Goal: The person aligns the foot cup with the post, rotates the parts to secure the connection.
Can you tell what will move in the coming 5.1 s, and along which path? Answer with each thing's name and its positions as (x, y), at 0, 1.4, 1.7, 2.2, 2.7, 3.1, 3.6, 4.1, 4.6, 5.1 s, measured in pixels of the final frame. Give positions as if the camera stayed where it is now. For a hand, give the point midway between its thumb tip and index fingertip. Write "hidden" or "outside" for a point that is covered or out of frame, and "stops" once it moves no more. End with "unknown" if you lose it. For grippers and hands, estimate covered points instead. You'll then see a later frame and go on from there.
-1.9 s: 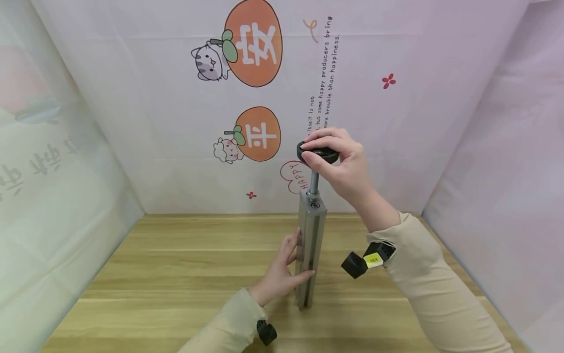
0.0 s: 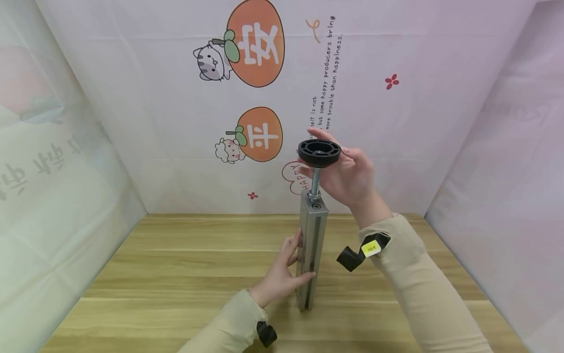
right hand: (328, 140) (328, 144) (329, 144) (328, 144) (326, 145) (323, 147) (324, 146) (340, 140) (332, 138) (330, 141)

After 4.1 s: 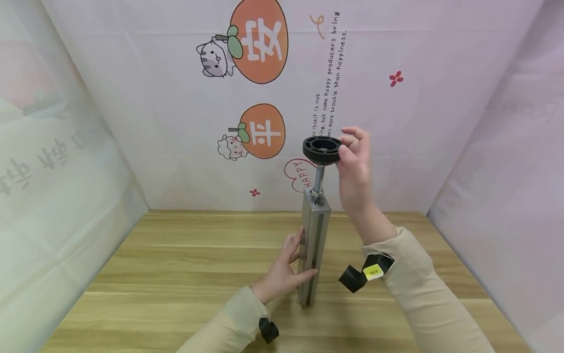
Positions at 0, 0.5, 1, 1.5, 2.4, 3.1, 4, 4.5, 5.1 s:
right hand: (344, 138) (336, 135) (334, 138) (333, 140) (334, 148) (325, 148) (338, 139) (333, 138) (335, 145)

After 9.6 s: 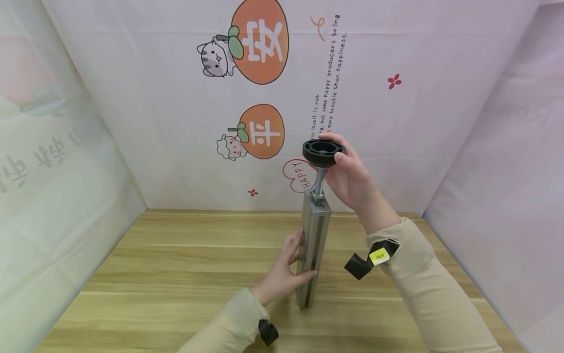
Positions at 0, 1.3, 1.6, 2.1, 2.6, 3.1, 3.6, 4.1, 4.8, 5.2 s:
right hand: (333, 145) (327, 154) (325, 156) (330, 152) (342, 144) (339, 147) stops

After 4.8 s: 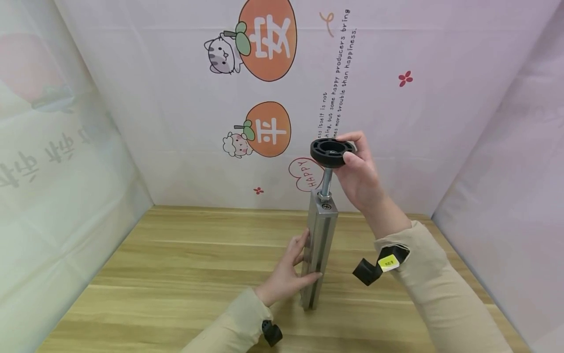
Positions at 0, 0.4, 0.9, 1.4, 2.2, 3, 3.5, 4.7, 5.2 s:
right hand: (347, 147) (348, 149) (342, 154) (339, 154) (345, 140) (346, 148) (347, 149) (341, 156) (335, 159)

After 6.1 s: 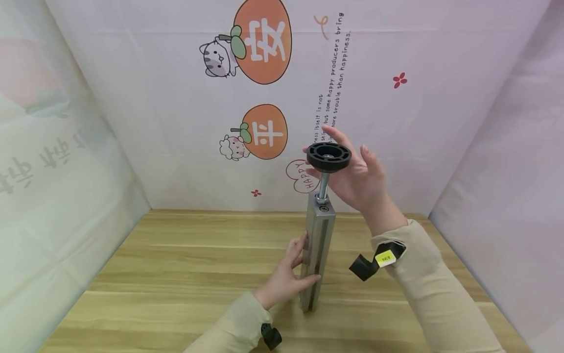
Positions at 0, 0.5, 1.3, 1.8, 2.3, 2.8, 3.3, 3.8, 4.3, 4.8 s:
right hand: (346, 135) (344, 149) (345, 151) (343, 150) (341, 151) (341, 155) (337, 157) (332, 159) (331, 160) (336, 147)

